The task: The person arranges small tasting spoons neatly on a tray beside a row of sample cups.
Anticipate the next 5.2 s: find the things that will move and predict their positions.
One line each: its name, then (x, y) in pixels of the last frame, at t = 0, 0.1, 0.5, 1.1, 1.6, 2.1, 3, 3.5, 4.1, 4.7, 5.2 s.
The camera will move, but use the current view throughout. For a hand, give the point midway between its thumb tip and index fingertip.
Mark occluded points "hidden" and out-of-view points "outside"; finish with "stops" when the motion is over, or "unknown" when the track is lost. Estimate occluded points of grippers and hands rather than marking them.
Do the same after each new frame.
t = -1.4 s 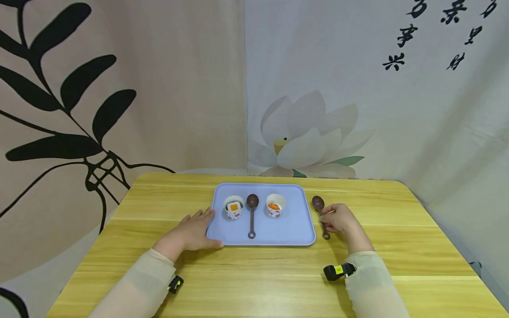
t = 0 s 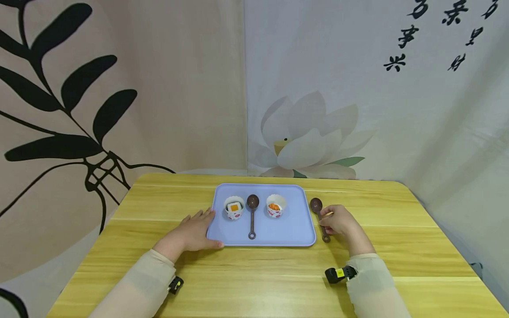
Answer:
brown wooden spoon: (321, 217) (320, 217) (323, 218) (325, 212) (321, 210) (314, 208) (305, 212) (300, 212) (296, 214) stops
right hand: (316, 220) (316, 220) (318, 219) (321, 214) (317, 211) (309, 210) (300, 213) (296, 214) (293, 216) stops

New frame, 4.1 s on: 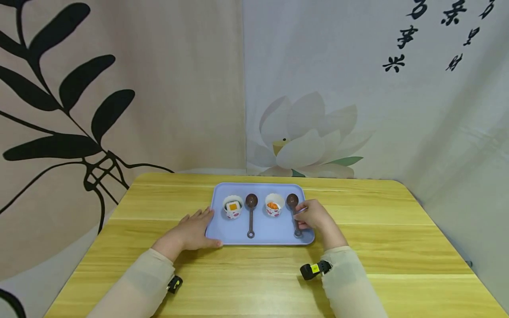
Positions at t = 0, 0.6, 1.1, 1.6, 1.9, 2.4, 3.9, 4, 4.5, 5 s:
right hand: (291, 215) (289, 216) (288, 216) (288, 216) (289, 216) (292, 215) (313, 219) (315, 219) (321, 216) (330, 211)

